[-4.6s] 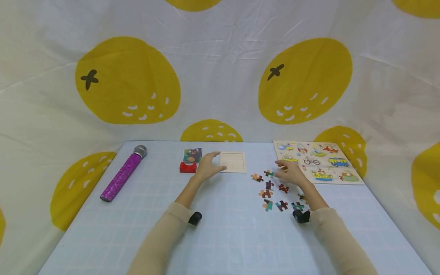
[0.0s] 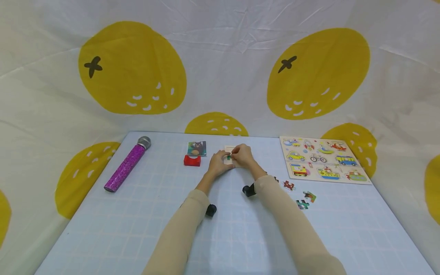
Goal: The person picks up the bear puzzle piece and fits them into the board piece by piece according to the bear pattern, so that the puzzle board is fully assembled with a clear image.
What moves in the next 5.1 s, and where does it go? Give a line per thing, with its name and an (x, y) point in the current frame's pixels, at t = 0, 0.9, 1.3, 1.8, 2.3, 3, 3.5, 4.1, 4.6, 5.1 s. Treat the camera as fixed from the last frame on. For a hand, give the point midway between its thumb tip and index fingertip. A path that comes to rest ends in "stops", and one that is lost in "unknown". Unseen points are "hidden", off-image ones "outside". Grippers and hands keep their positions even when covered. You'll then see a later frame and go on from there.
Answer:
peach and brown jigsaw piece: (262, 173) (262, 173) (262, 173) (262, 168) (259, 153) (254, 149) (253, 149) (238, 160) stops
right hand: (230, 155) (266, 160) (267, 170) (264, 169) (259, 151) (257, 145) (253, 147) (240, 160) (238, 161) (236, 163)

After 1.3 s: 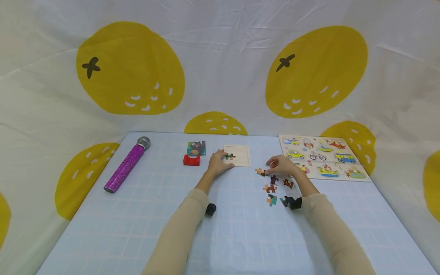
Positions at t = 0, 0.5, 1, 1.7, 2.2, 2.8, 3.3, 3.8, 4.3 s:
peach and brown jigsaw piece: (261, 172) (261, 167) (258, 152) (253, 148) (252, 148) (238, 159) stops
right hand: (266, 169) (263, 168) (259, 150) (256, 144) (252, 146) (239, 159) (237, 160) stops

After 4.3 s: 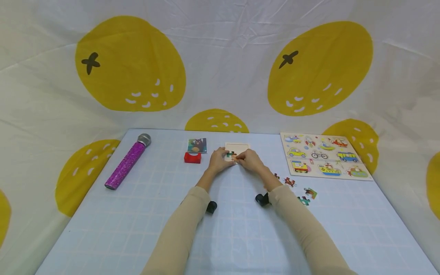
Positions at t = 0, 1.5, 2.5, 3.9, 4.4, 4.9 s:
dark purple jigsaw piece: (277, 176) hidden hidden (274, 177) (274, 177) (273, 160)
right hand: (236, 160) (238, 161) (240, 160) (273, 179) (274, 178) (274, 159)

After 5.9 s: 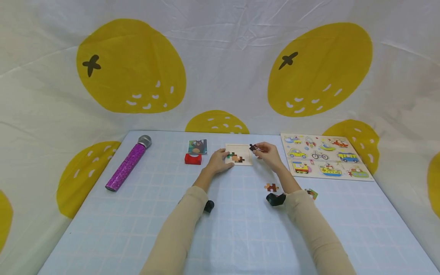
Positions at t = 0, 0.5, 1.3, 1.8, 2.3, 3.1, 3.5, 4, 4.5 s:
right hand: (254, 149) (251, 151) (250, 148) (247, 149) (244, 151) (247, 149) (246, 151) (246, 151) (268, 158)

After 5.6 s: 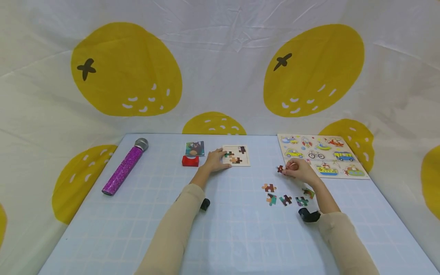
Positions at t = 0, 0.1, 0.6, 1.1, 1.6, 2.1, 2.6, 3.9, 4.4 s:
reddish-brown bear face jigsaw piece: (281, 169) (280, 163) (269, 151) (259, 152) (240, 148) (234, 149) stops
right hand: (286, 171) (283, 164) (273, 150) (258, 146) (240, 145) (234, 148) (235, 149) (239, 151) (240, 151)

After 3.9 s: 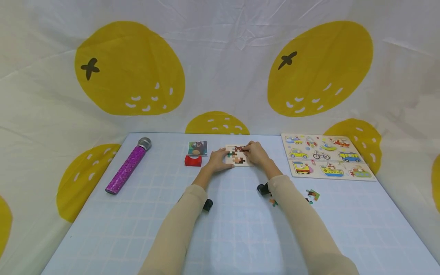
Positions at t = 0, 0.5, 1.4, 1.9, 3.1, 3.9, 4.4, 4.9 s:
teal and navy jigsaw piece: (309, 201) (309, 201) (309, 201) (306, 201) (305, 193) (271, 150) (261, 142) (255, 144)
right hand: (243, 151) (243, 151) (300, 186) (312, 203) (308, 197) (268, 150) (261, 142) (255, 144)

